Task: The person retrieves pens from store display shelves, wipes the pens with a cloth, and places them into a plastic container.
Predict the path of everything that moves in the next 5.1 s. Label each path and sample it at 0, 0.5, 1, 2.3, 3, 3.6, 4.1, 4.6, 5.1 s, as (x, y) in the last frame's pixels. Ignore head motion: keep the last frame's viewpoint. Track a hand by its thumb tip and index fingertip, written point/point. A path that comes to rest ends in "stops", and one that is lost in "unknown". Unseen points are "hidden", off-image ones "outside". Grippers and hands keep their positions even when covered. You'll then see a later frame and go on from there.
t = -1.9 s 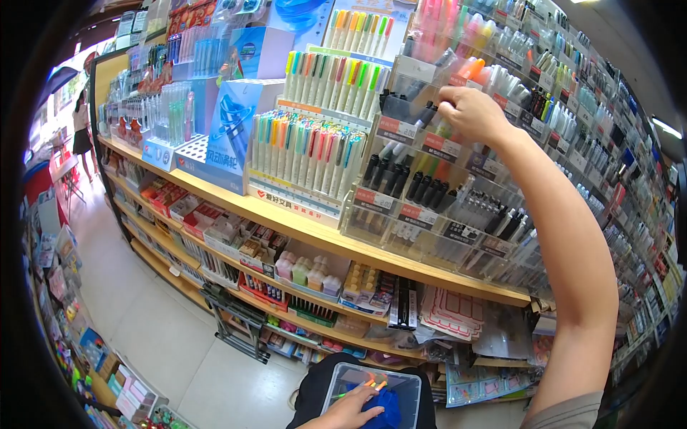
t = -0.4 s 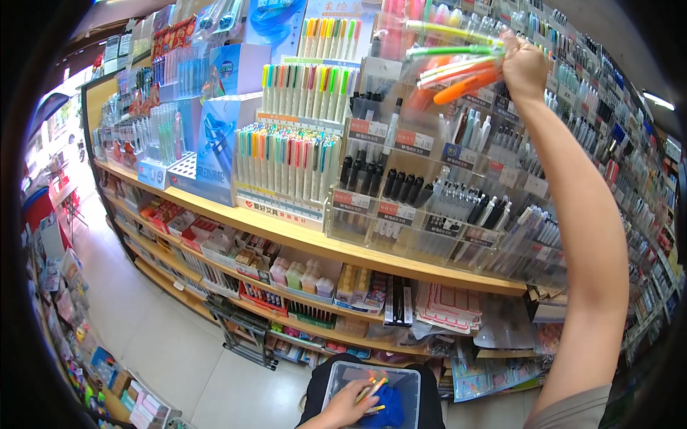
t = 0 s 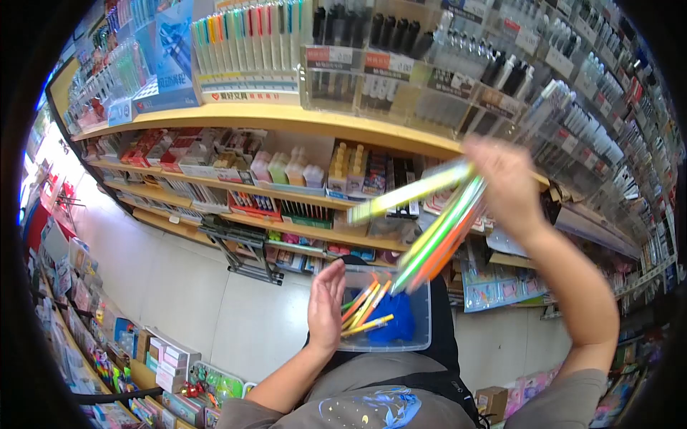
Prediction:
bunch of colorful highlighters: (432, 223) (383, 304) (387, 307) (334, 316) (335, 317) (336, 319) (336, 317) (349, 313) (346, 311)
clear plastic container: (381, 309) (390, 312) (386, 316) (357, 316) (358, 317) (359, 318) (360, 317) (366, 320) (361, 317)
thick orange highlighter: (444, 249) (398, 318) hidden hidden hidden hidden hidden hidden hidden
left hand: (320, 283)/(337, 266) (346, 285)/(356, 274) (400, 321)/(388, 293) (384, 328)/(375, 302) unknown
right hand: (470, 145)/(474, 174) (399, 265)/(408, 278) (392, 287)/(407, 293) outside outside outside outside outside outside

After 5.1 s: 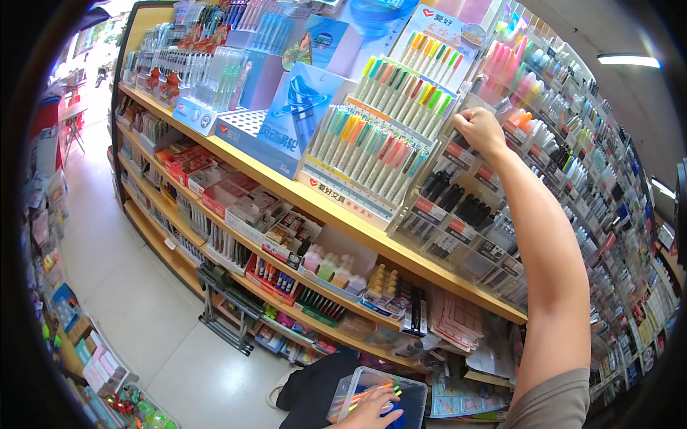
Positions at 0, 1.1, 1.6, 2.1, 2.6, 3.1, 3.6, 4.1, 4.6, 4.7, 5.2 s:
bunch of colorful highlighters: (367, 396) (374, 392) (377, 388) (387, 387) stops
bunch of black-and-white markers: (462, 143) (474, 128) (500, 105) (508, 232) (376, 399) stops
black-capped white marker: hidden hidden (481, 154) hidden hidden hidden (474, 141) (525, 132) (390, 402) (388, 404) hidden
blue cloth: (395, 414) (395, 414) (395, 414) (395, 414) (395, 414) (395, 414) (395, 414) (395, 414) (395, 414) (400, 417) (414, 411)
clear plastic container: (380, 401) (381, 397) (386, 392) (394, 393) (406, 402) (398, 404) (388, 403) (388, 402) (399, 403) (400, 403) (397, 410)
left hand: (400, 413)/(397, 399) (396, 406)/(393, 393) (394, 403)/(394, 391) (374, 378)/(374, 365) (372, 382)/(378, 365) (374, 382)/(379, 372) (370, 384)/(377, 376) (368, 383)/(375, 374) (372, 375)/(377, 367) (379, 377)/(384, 370) (403, 425)/(397, 424)
right hand: (457, 117)/(459, 124) (481, 87)/(484, 95) (529, 72)/(528, 77) (538, 179)/(533, 193) (399, 379)/(396, 381) (529, 224)/(525, 222) (477, 126)/(482, 138) (542, 122)/(545, 124) (417, 397)/(420, 386) (414, 415)/(420, 403) (445, 406)/(445, 405)

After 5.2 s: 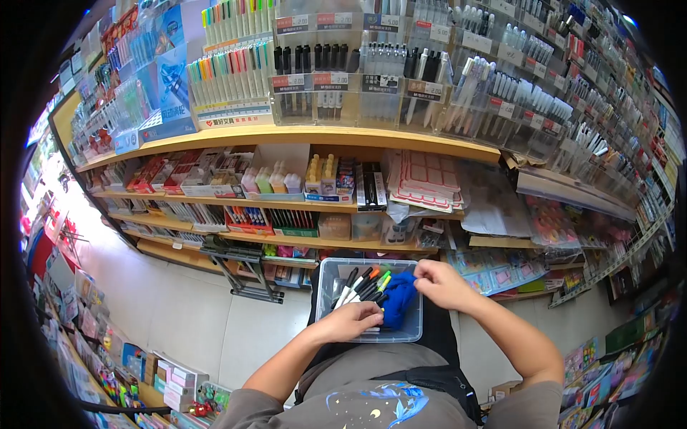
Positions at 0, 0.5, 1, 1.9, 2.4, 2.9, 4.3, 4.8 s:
bunch of black-and-white markers: (355, 294) (354, 296) (358, 299) (350, 299) (351, 299) (347, 300) (376, 294) (376, 294)
blue cloth: (398, 298) (429, 240) (407, 85) (343, 73) (326, 75) (336, 69) (424, 297) (450, 299)
thick orange highlighter: hidden hidden hidden hidden hidden hidden (385, 317) (403, 285)
left hand: (381, 317)/(380, 318) (381, 315)/(380, 309) (390, 320)/(389, 312) (381, 324)/(383, 316) (380, 325)/(377, 316) (374, 322)/(375, 312) (369, 322)/(370, 313) (397, 302)/(389, 299)
right hand: (416, 284)/(419, 283) (490, 203)/(480, 188) (403, 19)/(392, 4) (306, 8)/(313, 2) (277, 10)/(282, 8) (328, 4)/outside (413, 282)/(411, 273) (439, 281)/(437, 273)

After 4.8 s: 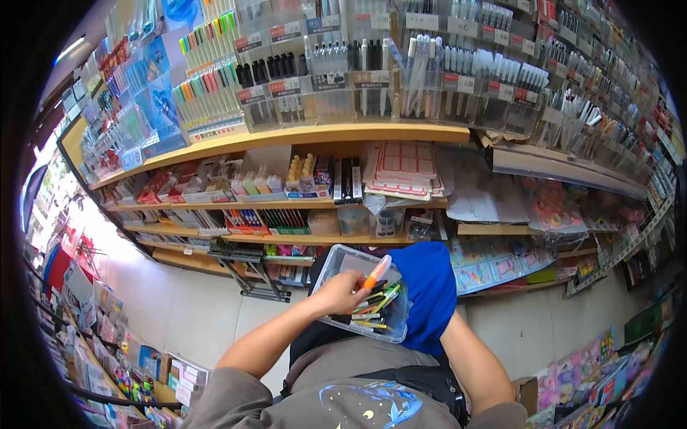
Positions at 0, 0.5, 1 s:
blue cloth: (427, 290) (403, 276) (372, 272)
thick orange highlighter: (376, 275) (376, 289) (352, 289)
right hand: (403, 269)/(401, 261) (373, 257)/(371, 251) (346, 250)/(351, 253)

